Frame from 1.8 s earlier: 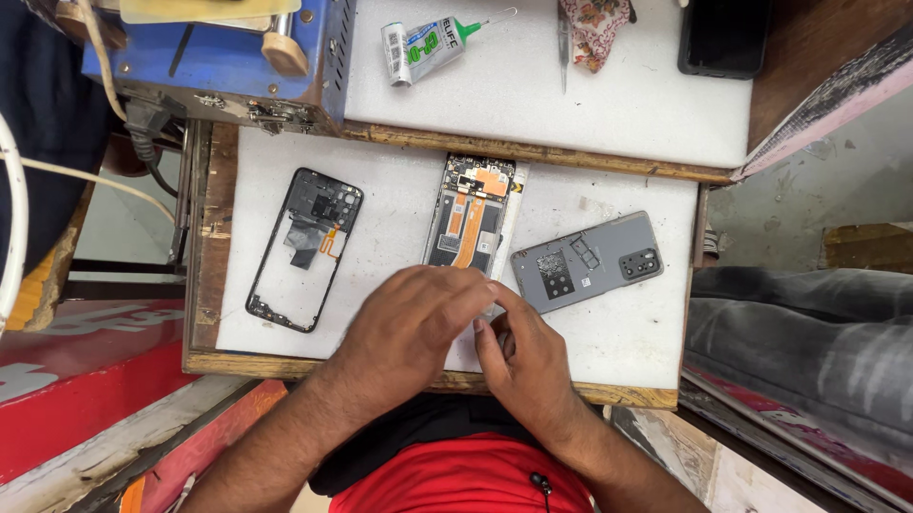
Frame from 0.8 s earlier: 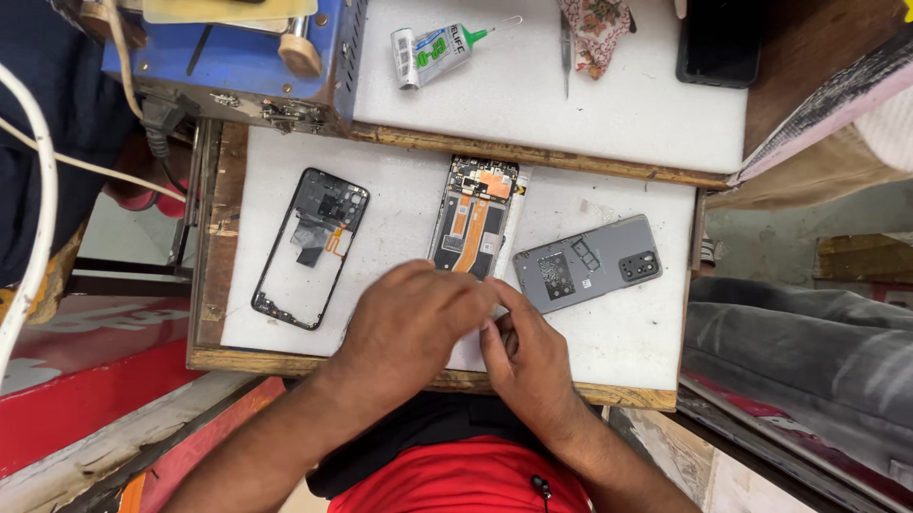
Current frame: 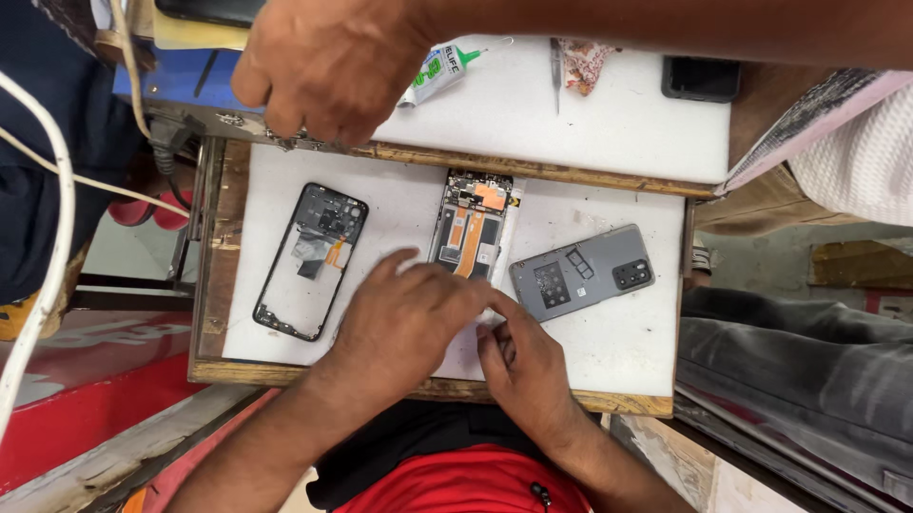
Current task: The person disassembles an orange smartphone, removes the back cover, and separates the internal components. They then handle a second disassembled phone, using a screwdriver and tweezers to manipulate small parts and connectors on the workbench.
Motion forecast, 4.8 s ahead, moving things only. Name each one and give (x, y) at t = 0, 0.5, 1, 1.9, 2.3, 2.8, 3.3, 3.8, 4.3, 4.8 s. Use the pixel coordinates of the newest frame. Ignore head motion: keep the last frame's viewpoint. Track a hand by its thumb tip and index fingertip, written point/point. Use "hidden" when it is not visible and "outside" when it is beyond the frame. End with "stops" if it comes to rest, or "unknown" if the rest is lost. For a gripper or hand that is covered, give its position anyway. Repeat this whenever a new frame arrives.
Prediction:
red precision screwdriver: hidden hidden hidden (354, 270) (371, 260) stops
small black phone speaker cover: hidden hidden hidden (453, 302) (453, 302) (452, 297) (451, 296) (464, 308) (508, 256) (669, 200)
left hand: (470, 309)/(471, 285) (458, 307)/(481, 283) (460, 308)/(470, 279) (376, 274)/(352, 222) (427, 309)/(412, 268) (436, 315)/(430, 276) (438, 313)/(430, 275) (442, 313)/(434, 288) (476, 254)/(490, 244) (624, 141)/(622, 146)
right hand: (483, 333)/(492, 294) (481, 326)/(486, 291) (474, 317)/(478, 289) (543, 297)/(546, 281) (493, 312)/(487, 294) (492, 316)/(482, 291) (492, 313)/(489, 297) (493, 296)/(493, 286) (542, 253)/(520, 246) (676, 207)/(660, 200)

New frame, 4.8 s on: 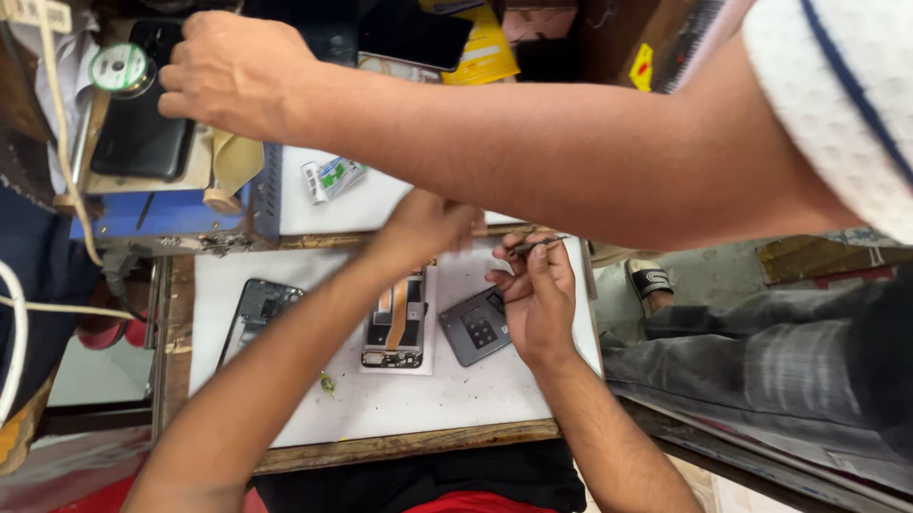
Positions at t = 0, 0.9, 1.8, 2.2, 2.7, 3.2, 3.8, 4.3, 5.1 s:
small black phone speaker cover: (534, 247) (503, 240) (472, 272) (469, 290) (476, 289) (483, 292) (476, 291) (459, 297) (454, 302)
white toothbrush: hidden hidden (354, 318) (405, 356) (427, 345) (426, 352) (403, 343) (429, 297) (432, 301)
left hand: (485, 208)/(488, 212) (529, 85)/(526, 70) (341, 370)/(350, 299) (396, 384)/(402, 379) (420, 370)/(420, 355) (421, 370)/(419, 351) (398, 364)/(400, 348) (434, 327)/(426, 306) (422, 326)/(420, 308)
right hand: (537, 251)/(526, 248) (500, 250)/(496, 225) (477, 283)/(464, 259) (468, 307)/(460, 286) (471, 309)/(464, 286) (476, 307)/(471, 281) (472, 307)/(467, 282) (459, 313)/(460, 295) (451, 320)/(448, 308)

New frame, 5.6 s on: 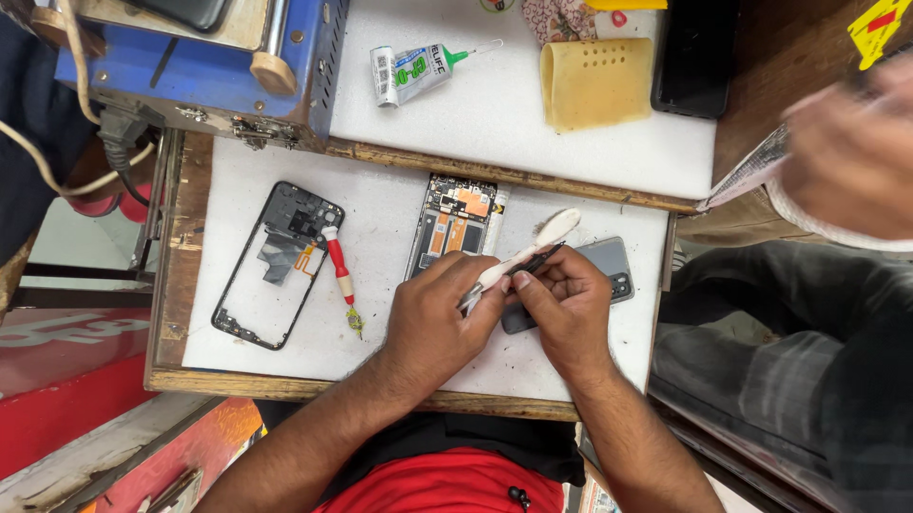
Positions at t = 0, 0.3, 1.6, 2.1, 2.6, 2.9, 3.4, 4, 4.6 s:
small black phone speaker cover: (535, 261) (530, 271) (505, 288) (536, 251) (532, 254) (522, 266) (534, 256) (537, 252) (534, 244)
white toothbrush: (514, 262) (516, 270) (489, 300) (390, 276) (362, 243) (444, 306) (475, 295) stops
left hand: (500, 286)/(498, 263) (498, 290)/(498, 263) (469, 318)/(468, 298) (375, 300)/(375, 294) (349, 272)/(347, 249) (420, 327)/(426, 286) (454, 330)/(459, 291) stops
right hand: (522, 276)/(519, 267) (520, 279)/(520, 261) (526, 292)/(517, 275) (537, 267)/(533, 249) (531, 269)/(526, 254) (527, 275)/(522, 264) (535, 271)/(528, 260) (540, 265)/(537, 261) (528, 263)/(528, 257)

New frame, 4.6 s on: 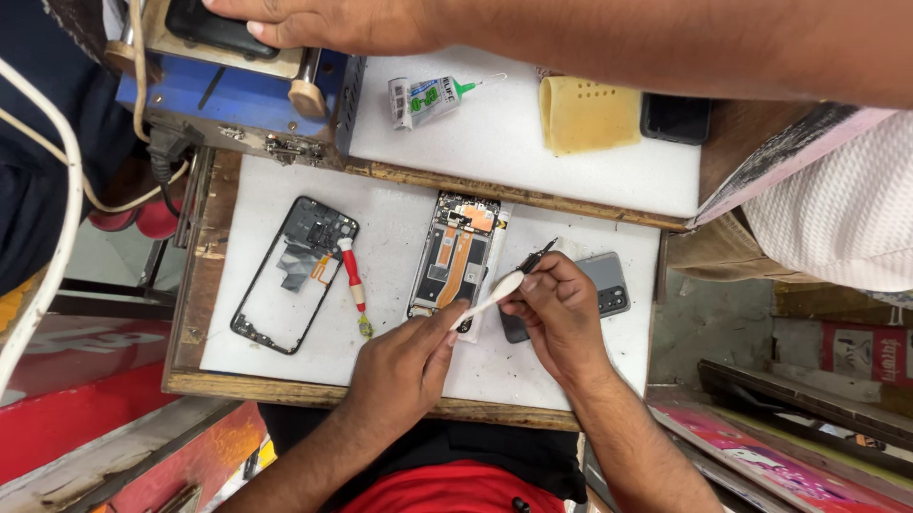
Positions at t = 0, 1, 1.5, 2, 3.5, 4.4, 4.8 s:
opened phone chassis with orange flex cables: (454, 259) (454, 259) (454, 259) (454, 259) (454, 259) (450, 261) (455, 281)
small black phone speaker cover: (531, 262) (522, 264) (521, 268) (565, 238) (364, 293) (387, 282) (387, 282)
white toothbrush: (472, 312) (471, 310) (468, 310) (483, 175) (501, 70) stops
left hand: (454, 340)/(461, 300) (450, 344)/(457, 311) (446, 344)/(453, 318) (460, 221)/(456, 192) (361, 308)/(352, 288) (416, 339)/(418, 311) (422, 364)/(420, 330)
right hand: (526, 280)/(525, 275) (518, 287)/(511, 280) (516, 285)/(509, 274) (563, 250)/(560, 240) (451, 334)/(444, 305) (449, 342)/(436, 320) (449, 353)/(446, 335)

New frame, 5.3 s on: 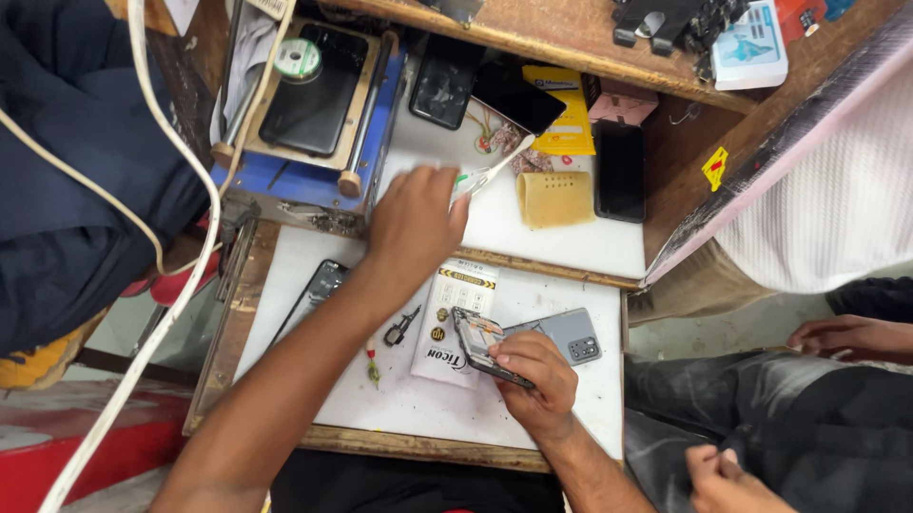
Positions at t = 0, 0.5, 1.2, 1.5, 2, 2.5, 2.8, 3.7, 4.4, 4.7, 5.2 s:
opened phone chassis with orange flex cables: (488, 346) (489, 346) (489, 342) (481, 332) (492, 325) (494, 331) (496, 333) (493, 334) (489, 333) (488, 337) (492, 327)
white toothbrush: (492, 171) (492, 171) (501, 161) (502, 164) (464, 347) (481, 348) (477, 350) (476, 357) (472, 353) (474, 360) (477, 352)
left hand: (467, 200)/(456, 169) (490, 73)/(460, 35) (476, 197)/(478, 178) (474, 206)/(478, 179) (446, 380)/(453, 333) (465, 380)/(478, 335) (462, 378)/(474, 338) (461, 375)/(473, 337) (452, 381)/(467, 336) (448, 389)/(465, 341) (447, 401)/(467, 340)
right hand: (488, 362)/(501, 356) (487, 369)/(505, 358) (492, 353)/(502, 336) (473, 333)/(458, 288) (486, 327)/(476, 285) (489, 335)/(484, 290) (489, 336)/(483, 290) (488, 331)/(480, 286) (489, 334)/(480, 286) (486, 335)/(477, 288) (492, 330)/(480, 286)

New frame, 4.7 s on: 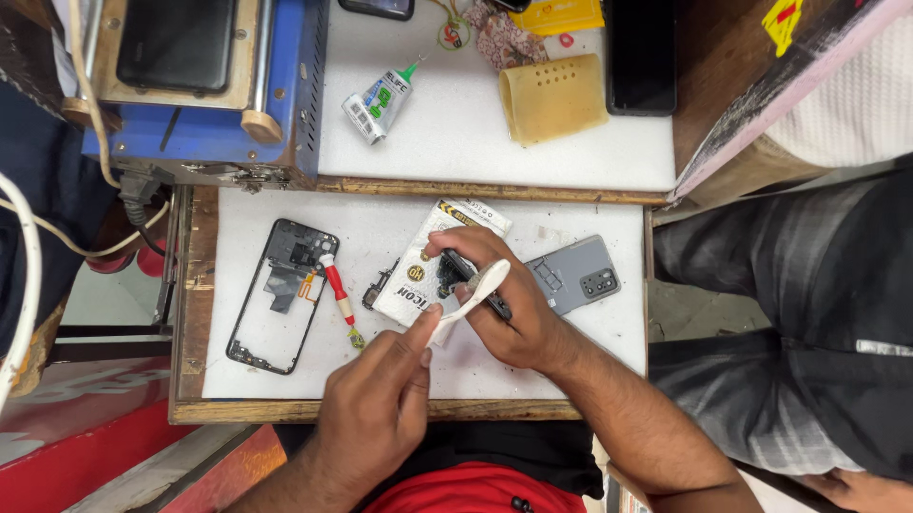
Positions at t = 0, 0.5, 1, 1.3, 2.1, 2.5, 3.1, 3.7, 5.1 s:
white toothbrush: (456, 313) (456, 306) (454, 305) (456, 302) (455, 302) (455, 303) (460, 305) (456, 299) (452, 293)
left hand: (424, 356)/(433, 302) (423, 369)/(436, 300) (424, 357)/(441, 290) (424, 351)/(444, 288) (423, 354)/(439, 292) (409, 351)/(439, 297) (406, 358)/(442, 300) (406, 367)/(439, 301) (410, 351)/(436, 287)

